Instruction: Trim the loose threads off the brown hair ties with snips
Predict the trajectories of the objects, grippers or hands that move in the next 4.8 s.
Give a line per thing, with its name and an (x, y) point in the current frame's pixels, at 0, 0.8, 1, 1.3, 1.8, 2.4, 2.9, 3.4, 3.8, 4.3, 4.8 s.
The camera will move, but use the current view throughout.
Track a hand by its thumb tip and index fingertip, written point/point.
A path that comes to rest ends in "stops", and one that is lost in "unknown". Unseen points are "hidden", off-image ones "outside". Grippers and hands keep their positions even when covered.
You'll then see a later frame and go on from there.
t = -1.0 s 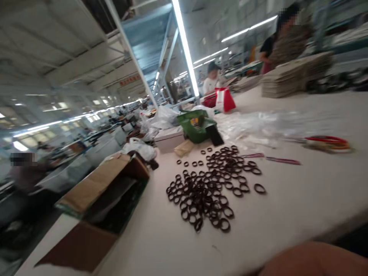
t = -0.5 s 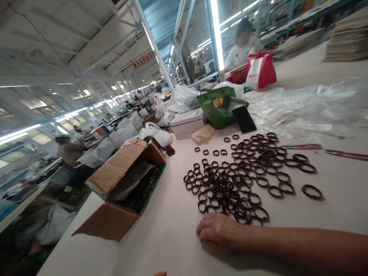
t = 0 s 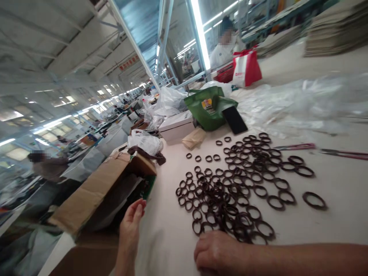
open cardboard box: (103, 205) (103, 205) (103, 205) (103, 205) (103, 205) (103, 205) (103, 205) (103, 205) (110, 205) (109, 195) (120, 180)
large pile of brown hair ties: (233, 188) (229, 186) (230, 183) (248, 174) (244, 170) stops
white liner sheet: (115, 202) (115, 202) (115, 202) (115, 202) (115, 202) hidden hidden hidden (114, 193) (112, 188) (118, 172)
small batch of brown hair ties: hidden hidden hidden hidden hidden hidden hidden hidden (131, 210) (127, 206) (119, 201)
left hand: (140, 203)/(142, 200) (184, 184)/(185, 179) (186, 183)/(188, 178) (191, 170)/(202, 167) (137, 194)/(135, 193) (130, 182)/(124, 184) (135, 175)/(132, 176) (138, 187)/(133, 183) (112, 245)/outside (95, 233)/(100, 231) (81, 207)/(73, 199)
right hand: (204, 272)/(205, 273) (209, 250)/(215, 250) (214, 240)/(220, 240) (217, 223)/(219, 226) (216, 239)/(207, 223) (218, 207)/(209, 203) (219, 210)/(209, 204) (218, 208)/(210, 205) (219, 209)/(210, 207) (209, 209)/(193, 192) (151, 161)/(154, 141)

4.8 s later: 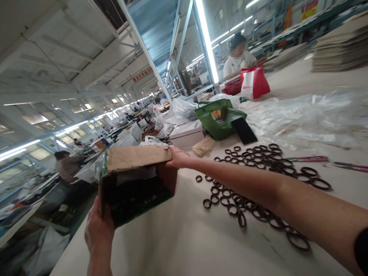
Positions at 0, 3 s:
open cardboard box: (137, 182) (109, 172)
white liner sheet: (137, 175) (192, 211)
small batch of brown hair ties: (137, 201) (167, 205)
left hand: (105, 204)/(97, 196) (128, 190)/(121, 187)
right hand: (165, 167)/(168, 148) (159, 162)/(158, 145)

